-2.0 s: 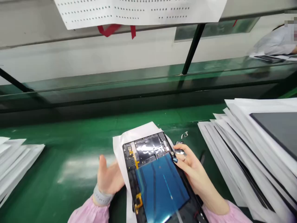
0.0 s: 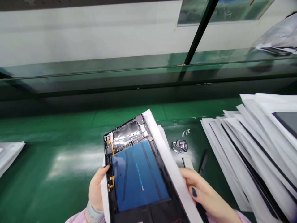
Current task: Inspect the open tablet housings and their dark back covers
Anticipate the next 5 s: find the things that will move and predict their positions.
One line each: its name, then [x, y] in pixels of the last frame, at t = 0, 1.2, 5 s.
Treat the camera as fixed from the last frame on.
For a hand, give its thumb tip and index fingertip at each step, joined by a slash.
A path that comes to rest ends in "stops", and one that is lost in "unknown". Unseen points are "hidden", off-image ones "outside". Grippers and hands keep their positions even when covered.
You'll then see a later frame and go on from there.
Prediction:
dark tablet housing with blue film inside: [139, 177] [151, 178] outside
white foam sheet: [165, 155] [158, 184] outside
dark tablet housing with blue film inside: [289, 123] [289, 123] [90, 75]
white foam sheet: [274, 107] [274, 107] outside
left hand: [116, 169]/[117, 167] [127, 155]/[129, 151] unknown
right hand: [189, 187]/[167, 176] [170, 160]/[167, 148] unknown

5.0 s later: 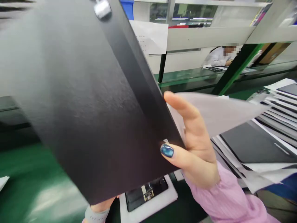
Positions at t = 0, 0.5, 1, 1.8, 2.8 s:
dark tablet housing with blue film inside: [93, 102] [113, 158] [133, 168] [137, 169] [133, 162]
white foam sheet: [213, 115] [154, 135] [113, 191] [114, 185] [143, 204]
right hand: [166, 150]/[175, 98] [154, 158]/[148, 138] [147, 154]/[144, 146] [147, 153]/[145, 158] [148, 151]/[146, 143]

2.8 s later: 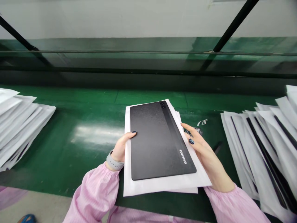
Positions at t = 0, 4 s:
white foam sheet: [160, 183] [132, 133]
right hand: [186, 137]/[180, 125] [189, 156]/[175, 144]

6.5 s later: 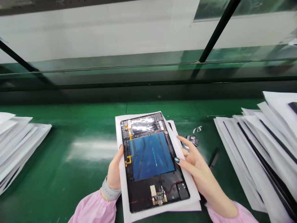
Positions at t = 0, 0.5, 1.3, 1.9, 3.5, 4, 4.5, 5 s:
dark tablet housing with blue film inside: [151, 161] [161, 164] [160, 164] [158, 165] [160, 174] stops
white foam sheet: [151, 166] [161, 167] [160, 168] [158, 165] stops
left hand: [128, 147]/[141, 146] [139, 165]/[139, 154] [138, 163]/[139, 151] [133, 153]/[135, 152] unknown
right hand: [176, 156]/[175, 139] [178, 155]/[174, 150] [178, 156]/[173, 152] [177, 157]/[172, 152] [187, 184]/[175, 165] [188, 189]/[175, 166] [187, 183]/[176, 169] [191, 181]/[179, 177]

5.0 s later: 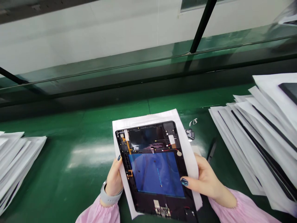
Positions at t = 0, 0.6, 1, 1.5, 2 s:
dark tablet housing with blue film inside: [155, 172] [156, 170] [155, 169] [157, 164] [159, 161]
white foam sheet: [155, 162] [154, 164] [154, 164] [157, 163] [161, 163]
left hand: [119, 157]/[122, 156] [123, 157]/[128, 155] [126, 155]/[129, 154] [129, 150]/[131, 144] [136, 149]/[136, 141]
right hand: [184, 178]/[175, 174] [172, 155]/[177, 162] [171, 153]/[167, 149] [173, 151]/[168, 144] [175, 148]/[174, 147]

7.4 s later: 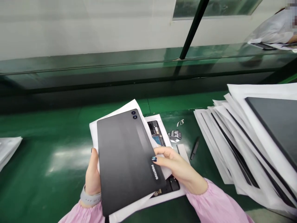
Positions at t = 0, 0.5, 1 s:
dark tablet housing with logo: [128, 160] [135, 158] [135, 157]
white foam sheet: [128, 158] [136, 163] [136, 162]
left hand: [95, 148]/[113, 148] [110, 148]/[121, 147] [112, 148]/[120, 149]
right hand: [150, 159]/[154, 164] [153, 150]/[153, 152] [154, 148]/[152, 135]

